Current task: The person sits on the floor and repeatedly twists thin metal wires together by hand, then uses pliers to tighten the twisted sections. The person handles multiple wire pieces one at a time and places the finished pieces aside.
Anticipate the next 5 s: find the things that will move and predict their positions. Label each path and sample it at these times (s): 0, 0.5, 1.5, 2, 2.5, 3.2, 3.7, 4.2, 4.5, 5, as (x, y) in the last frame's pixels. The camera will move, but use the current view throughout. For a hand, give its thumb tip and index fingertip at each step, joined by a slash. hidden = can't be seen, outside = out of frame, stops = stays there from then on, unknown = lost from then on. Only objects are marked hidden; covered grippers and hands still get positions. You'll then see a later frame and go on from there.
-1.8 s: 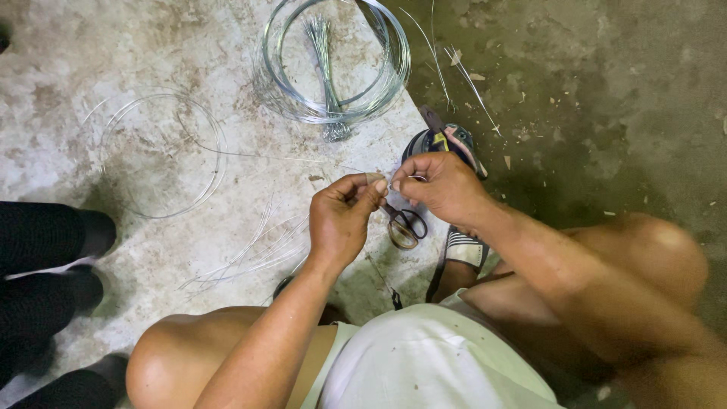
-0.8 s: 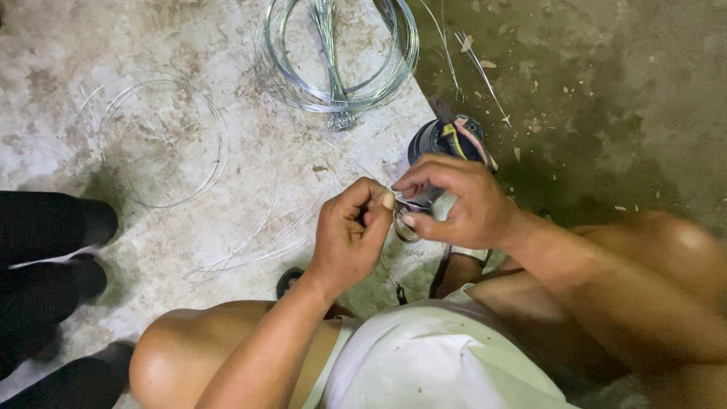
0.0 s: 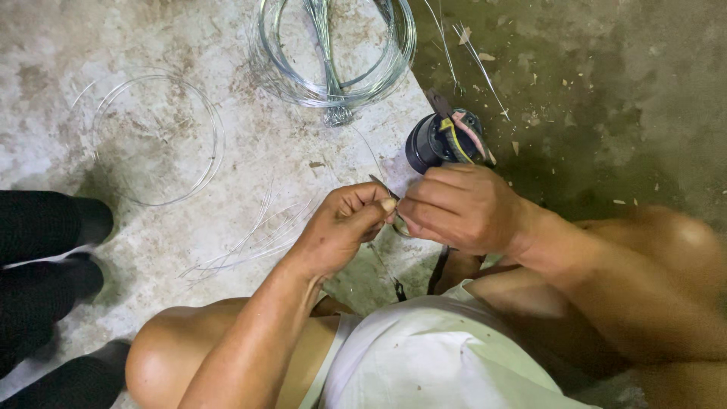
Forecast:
thin silver wire strands with looped end: (373, 159) (315, 147) (387, 179) (410, 180) (522, 74) (556, 49) (506, 54) (513, 69) (516, 77) (515, 79)
left hand: (392, 204)/(390, 223) (391, 202)/(387, 202) (397, 199)/(394, 176) (387, 198)/(395, 186) (302, 183)/(313, 176) (335, 212)/(334, 208) (322, 178)/(320, 177) (352, 144)/(351, 132) (409, 172)/(410, 158) (409, 166)/(408, 152)
right hand: (409, 216)/(406, 205) (411, 197)/(406, 203) (411, 193)/(413, 186) (451, 157)/(451, 167) (544, 105)/(541, 116) (575, 77)/(573, 89) (589, 24)/(575, 38) (618, 3)/(597, 13) (614, 9)/(589, 19) (623, 11)/(591, 23)

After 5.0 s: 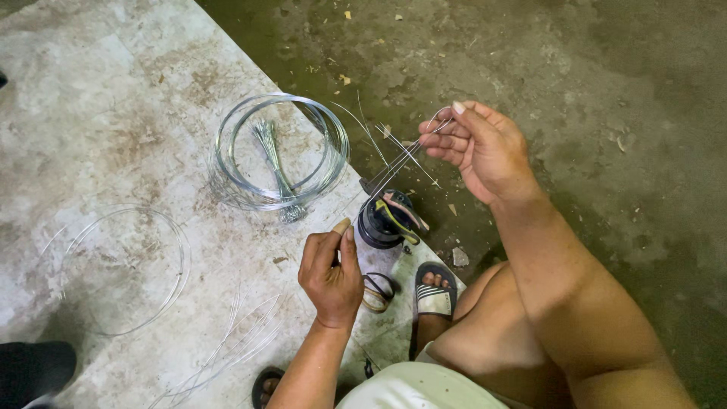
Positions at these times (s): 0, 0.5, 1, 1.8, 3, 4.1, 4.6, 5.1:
thin silver wire strands with looped end: (407, 157) (396, 165) (387, 186) (377, 191) (371, 190) (382, 173) (356, 216) (356, 222)
left hand: (348, 231)/(344, 220) (355, 226)/(351, 215) (367, 226)/(385, 226) (356, 230)/(374, 220) (354, 228)/(374, 224) (329, 244)/(337, 242) (350, 235)/(351, 223) (350, 236)/(349, 223)
right hand: (460, 107)/(445, 116) (432, 128)/(427, 118) (421, 119)/(420, 116) (424, 106)/(426, 113) (425, 99)/(419, 104) (409, 149)/(406, 150) (371, 213)/(369, 212) (387, 210)/(376, 211)

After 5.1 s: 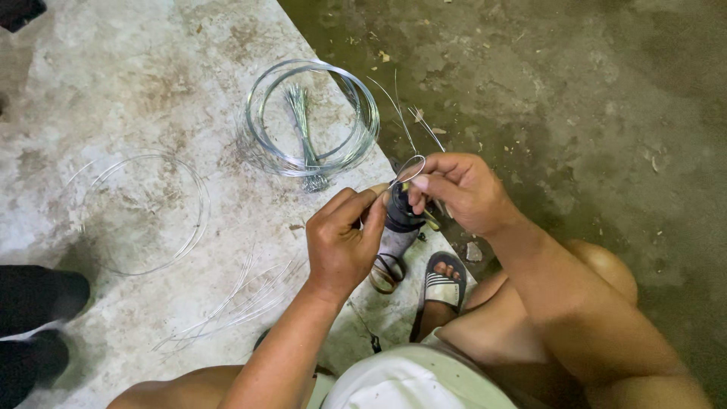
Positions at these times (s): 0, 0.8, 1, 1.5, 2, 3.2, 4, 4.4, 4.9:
thin silver wire strands with looped end: (389, 187) (382, 196) (377, 191) (371, 197) (377, 229) (367, 206) (372, 223) (369, 205) (377, 228)
left hand: (384, 199)/(384, 185) (378, 204)/(380, 202) (374, 199)/(375, 197) (370, 202)/(366, 196) (377, 234)/(382, 229) (366, 206)/(365, 200) (373, 228)/(375, 220) (364, 206)/(364, 198) (376, 234)/(378, 225)
right hand: (420, 182)/(408, 181) (410, 193)/(407, 188) (400, 196)/(401, 188) (383, 213)/(384, 207) (398, 218)/(394, 219) (388, 213)/(381, 212) (388, 212)/(383, 213) (381, 211)/(377, 210) (394, 217)/(391, 217)

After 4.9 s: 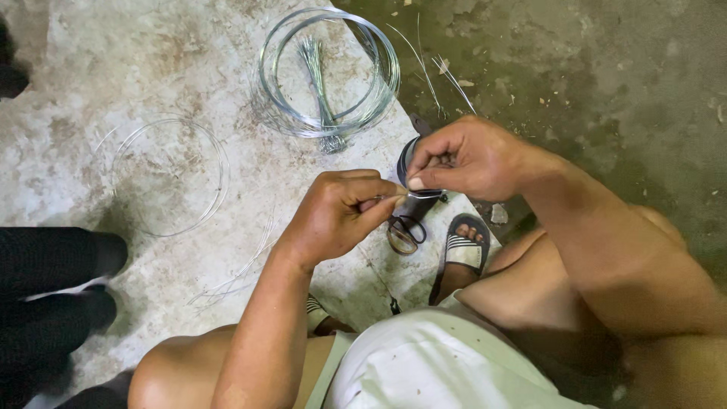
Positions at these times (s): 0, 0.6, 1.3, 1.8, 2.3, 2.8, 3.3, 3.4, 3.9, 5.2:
thin silver wire strands with looped end: (398, 194) (392, 172) (394, 172) (404, 185) (398, 169) (400, 173) (404, 185) (406, 183) (403, 174) (398, 141)
left hand: (396, 200)/(398, 191) (386, 176)/(387, 169) (390, 177)/(387, 177) (400, 195)/(399, 188) (392, 180)/(387, 175) (393, 184)/(388, 181) (396, 195)/(397, 188) (398, 195)/(399, 188) (401, 178)/(401, 182) (373, 163)/(369, 144)
right hand: (417, 182)/(414, 181) (410, 174)/(407, 176) (407, 178)/(410, 165) (422, 181)/(421, 184) (426, 171)/(422, 157) (413, 182)/(417, 170) (420, 184)/(422, 195) (420, 182)/(423, 194) (416, 181)/(420, 170) (437, 146)/(435, 160)

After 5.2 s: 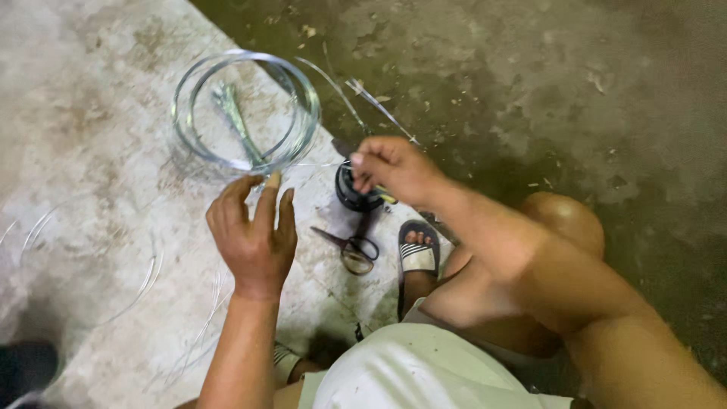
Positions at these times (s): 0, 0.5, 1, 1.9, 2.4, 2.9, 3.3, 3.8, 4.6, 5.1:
thin silver wire strands with looped end: (312, 165) (281, 181) (272, 154) (243, 69) (253, 95) (247, 110) (231, 107) (240, 113) (225, 116) (236, 114)
pliers with yellow and pink handles: (369, 178) (369, 178) (383, 152) (293, 181) (287, 209) (286, 216) (278, 218) (285, 212) (296, 208) (294, 210)
left hand: (290, 193)/(280, 176) (276, 195)/(278, 196) unknown
right hand: (353, 160)/(356, 172) (333, 182)/(340, 165) (386, 181)/(390, 150) (340, 201)/(325, 190) (340, 221)/(329, 221) (339, 226)/(337, 221) (332, 226)/(312, 210) (335, 226)/(321, 216) (341, 229)/(330, 231) (336, 226)/(329, 217)

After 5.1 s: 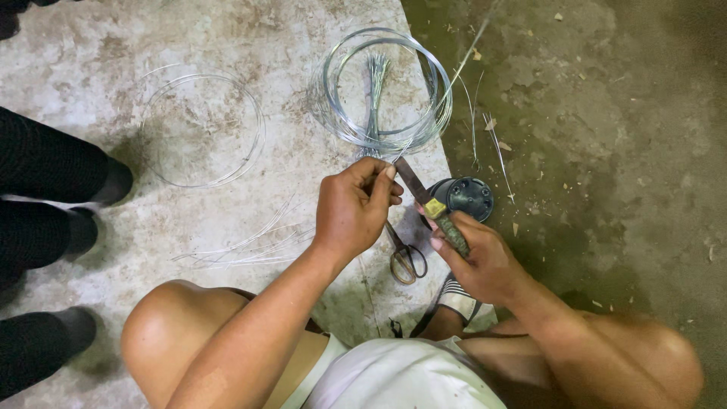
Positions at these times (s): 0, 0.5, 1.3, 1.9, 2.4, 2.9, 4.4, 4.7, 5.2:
thin silver wire strands with looped end: (436, 107) (441, 112) (445, 125) (439, 115) (452, 136) (466, 148) (509, 147) (509, 139) hidden
pliers with yellow and pink handles: (433, 209) (437, 210) (436, 212) (440, 199) (482, 180) stops
left hand: (393, 171)/(396, 179) (392, 174)/(399, 181) (385, 175)/(395, 185) (390, 178)/(402, 182) (410, 200)/(416, 198) (418, 211)/(424, 208) (431, 232)/(415, 202) (415, 210)/(394, 170) (322, 152)/(314, 145)
right hand: (436, 242)/(433, 230) (439, 246)/(431, 240) (437, 242)/(437, 235) (440, 228)/(434, 220) (472, 202)/(492, 194) (449, 197)/(448, 184) (512, 164)/(506, 164) (534, 154)/(550, 146) (494, 175)/(498, 153)

